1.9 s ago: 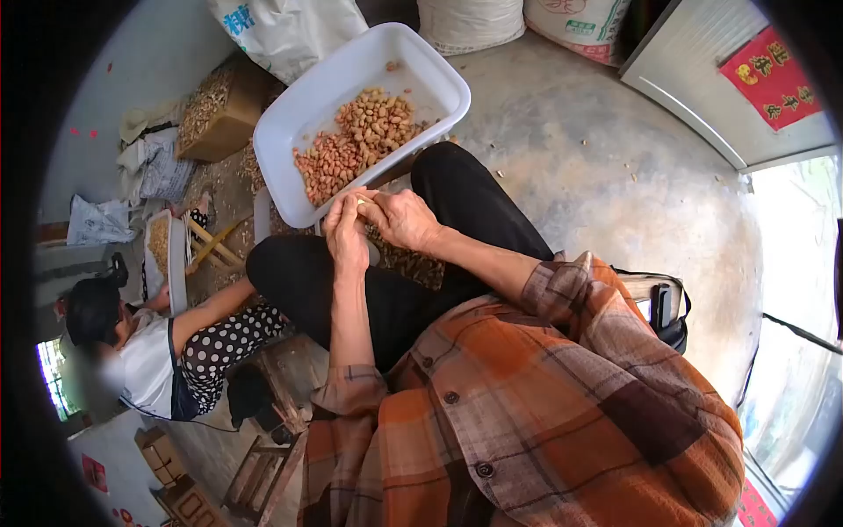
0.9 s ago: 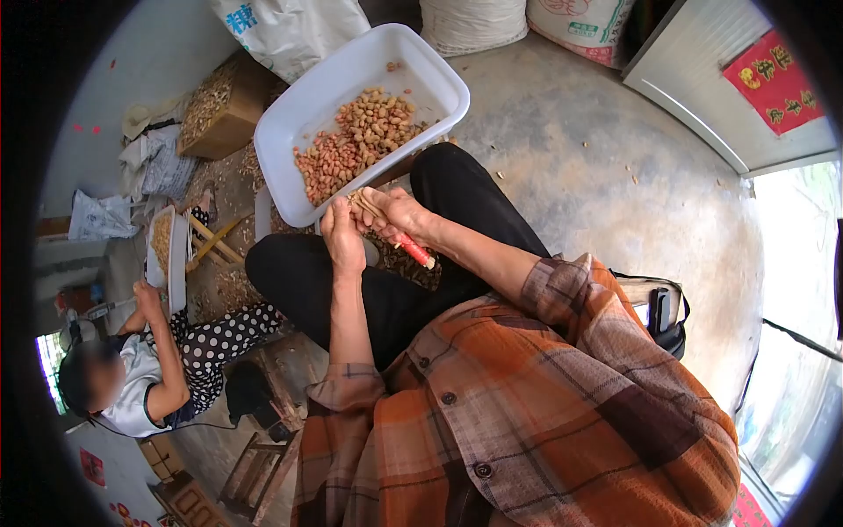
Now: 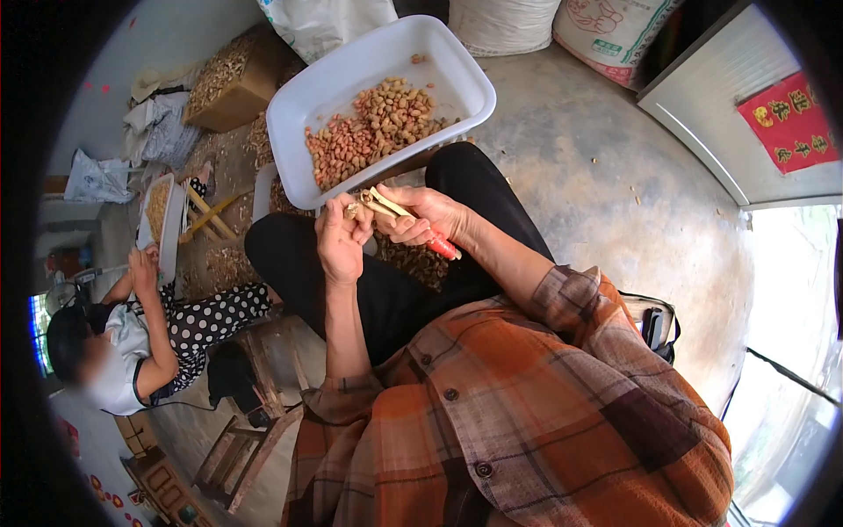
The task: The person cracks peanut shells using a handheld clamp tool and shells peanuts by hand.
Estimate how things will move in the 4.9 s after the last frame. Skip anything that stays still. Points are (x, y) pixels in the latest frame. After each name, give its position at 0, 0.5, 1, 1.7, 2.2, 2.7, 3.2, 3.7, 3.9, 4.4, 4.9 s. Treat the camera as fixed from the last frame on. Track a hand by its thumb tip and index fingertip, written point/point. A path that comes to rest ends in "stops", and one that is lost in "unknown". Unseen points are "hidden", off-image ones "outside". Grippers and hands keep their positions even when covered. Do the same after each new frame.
bamboo clamp with red handle: (410, 220) (410, 219) (409, 218) (406, 223) (372, 199) (370, 201) (370, 200) (370, 202) (370, 201) (378, 189) (376, 206)
left hand: (322, 199)/(354, 216) (341, 207)/(357, 187) (358, 204)/(350, 196) (360, 207)/(356, 205) (359, 204)/(359, 205) (360, 206)/(360, 206) (359, 206)/(359, 205) (361, 208)/(361, 209) (361, 208)/(361, 209) (353, 207)/(354, 209) (322, 176)/(321, 179)
right hand: (382, 182)/(397, 222) (381, 186)/(397, 225) (381, 182)/(393, 220) (375, 191)/(392, 222) (373, 197)/(397, 224) (371, 202)/(390, 212) (371, 205)/(387, 209) (371, 206)/(388, 210) (371, 204)/(389, 210) (376, 193)/(392, 199) (382, 201)/(388, 209)

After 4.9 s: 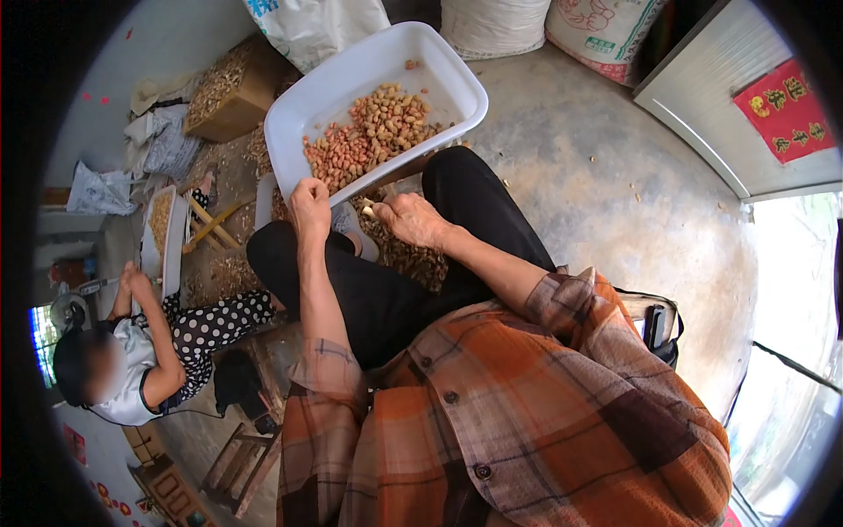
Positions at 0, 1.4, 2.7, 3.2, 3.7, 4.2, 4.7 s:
bamboo clamp with red handle: (373, 212) (389, 214) (400, 199) (380, 190) (376, 197) (376, 190) (374, 190)
peanut pod: hidden hidden (358, 143) (359, 162) (361, 185) stops
left hand: (319, 184)/(319, 188) (372, 196)/(376, 200) (358, 148)/(367, 138) (336, 158)/(342, 147) (349, 180)/(359, 179) (361, 182)/(365, 187) (360, 183)/(374, 175)
right hand: (378, 207)/(385, 215) (381, 195)/(384, 215) (394, 170)/(389, 194) (386, 181)/(384, 203) (382, 191)/(386, 203) (383, 190)/(385, 201) (377, 193)/(378, 190)

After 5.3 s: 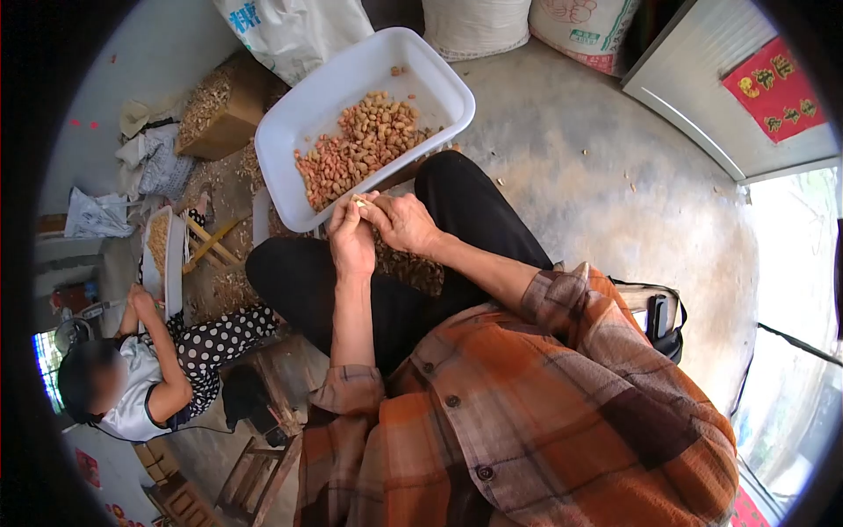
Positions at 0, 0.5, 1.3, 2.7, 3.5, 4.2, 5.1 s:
bamboo clamp with red handle: (364, 206) (364, 201) (366, 203) (396, 219) (397, 222) (374, 233) (398, 250)
left hand: (349, 201)/(362, 194) (353, 203)/(362, 193) (355, 205)/(359, 202) (331, 209)/(339, 202) (334, 216)/(340, 224) (371, 259)/(372, 265) (396, 259)/(398, 260)
right hand: (364, 209)/(364, 203) (364, 207)/(379, 218) (368, 209)/(383, 217) (374, 204)/(381, 203) (374, 210)/(384, 219) (371, 241)/(383, 240) (392, 259)/(403, 253)

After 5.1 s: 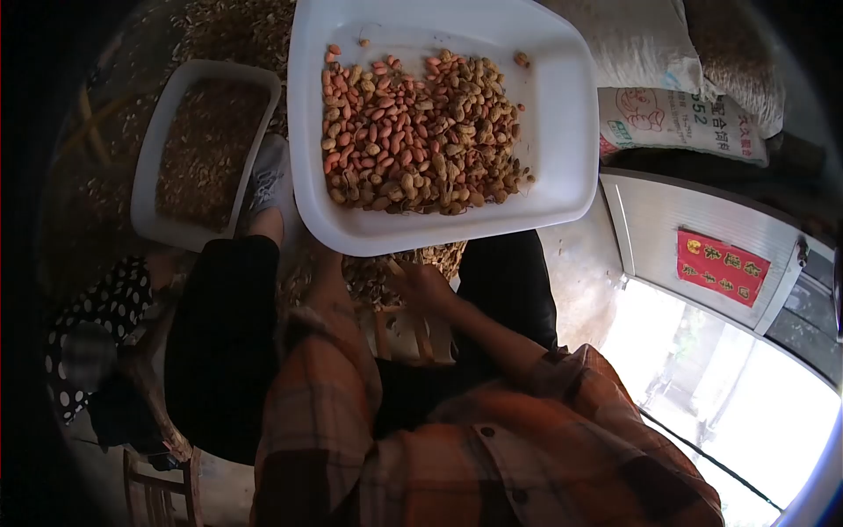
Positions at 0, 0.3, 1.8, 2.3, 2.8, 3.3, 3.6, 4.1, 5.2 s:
bamboo clamp with red handle: (396, 271) (390, 271) (393, 275) (454, 286) (401, 270) (485, 329) (478, 331) (462, 296) (489, 279)
peanut pod: hidden hidden hidden hidden hidden hidden (484, 305) (462, 290) (463, 279)
left hand: (332, 239)/(334, 241) (331, 239)/(333, 242) (330, 226)/(334, 235) (371, 256)/(354, 274) (467, 183)/(435, 201) (512, 286)/(492, 288) (487, 306)/(479, 310) (463, 286)/(465, 285) (456, 290)/(460, 275)
right hand: (390, 283)/(399, 275) (384, 284)/(394, 277) (388, 288)/(391, 278) (458, 296)/(440, 292) (397, 272)/(394, 284) (500, 295)/(471, 329) (503, 288)/(464, 324) (469, 307)/(445, 306) (510, 280)/(474, 286)

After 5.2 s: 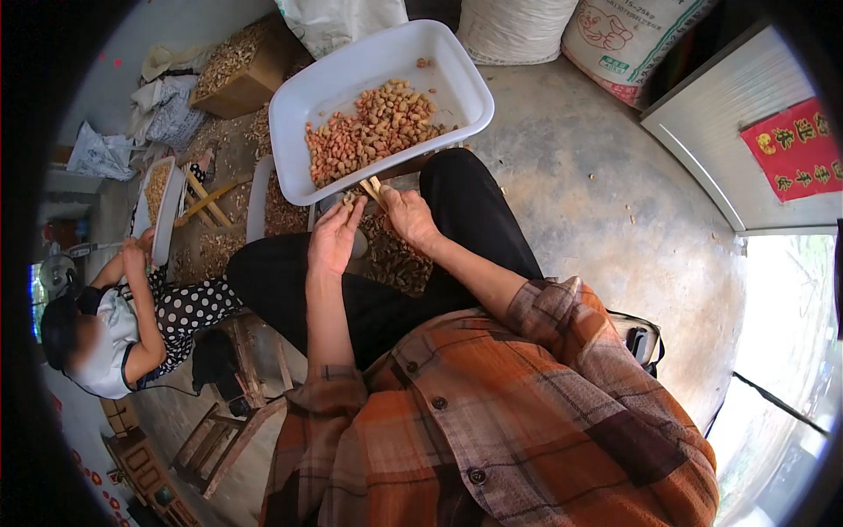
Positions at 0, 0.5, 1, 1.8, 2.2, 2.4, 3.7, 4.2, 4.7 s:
bamboo clamp with red handle: (378, 196) (365, 205) (362, 205) (364, 203) (366, 201) (365, 200) (368, 209) (394, 233) (388, 220)
right hand: (383, 188)/(385, 210) (367, 208)/(379, 209) (369, 204)/(380, 205) (366, 212)/(380, 208) (367, 209)/(384, 210) (367, 209)/(382, 209) (369, 212)/(382, 222) (376, 202)/(384, 229) (365, 210)/(367, 208)

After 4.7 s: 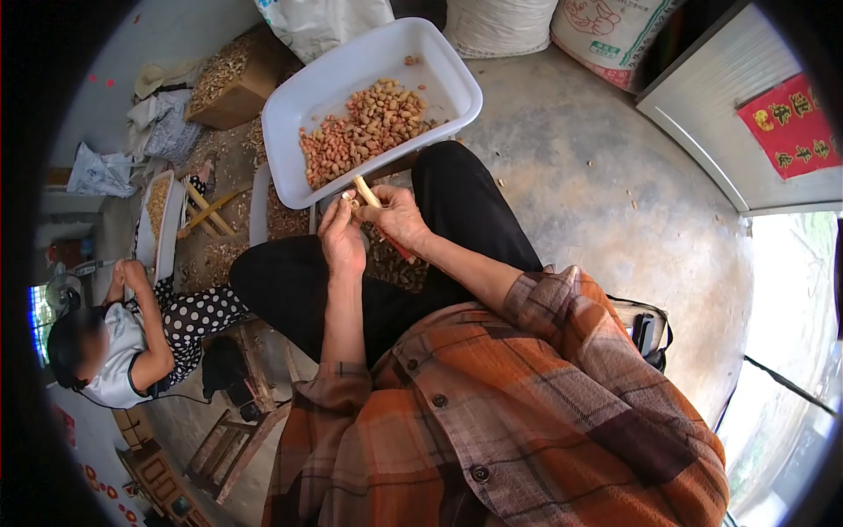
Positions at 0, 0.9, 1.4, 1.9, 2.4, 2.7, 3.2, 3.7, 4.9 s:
bamboo clamp with red handle: (382, 217) (374, 206) (383, 209) (380, 203) (389, 202) (385, 197) (364, 196) (356, 204) (367, 190)
left hand: (342, 201)/(349, 189) (340, 199)/(348, 189) (351, 194)/(365, 196) (355, 198)/(363, 198) (348, 202)/(359, 206) (356, 198)/(369, 201) (331, 204)/(337, 195) (338, 204)/(346, 196) (333, 199)/(352, 206)
right hand: (358, 208)/(361, 207) (354, 209)/(357, 209) (364, 199)/(370, 207) (367, 201)/(377, 206) (370, 190)/(370, 201) (367, 193)/(368, 201) (367, 198)/(371, 203) (356, 204)/(368, 212) (363, 194)/(372, 202)

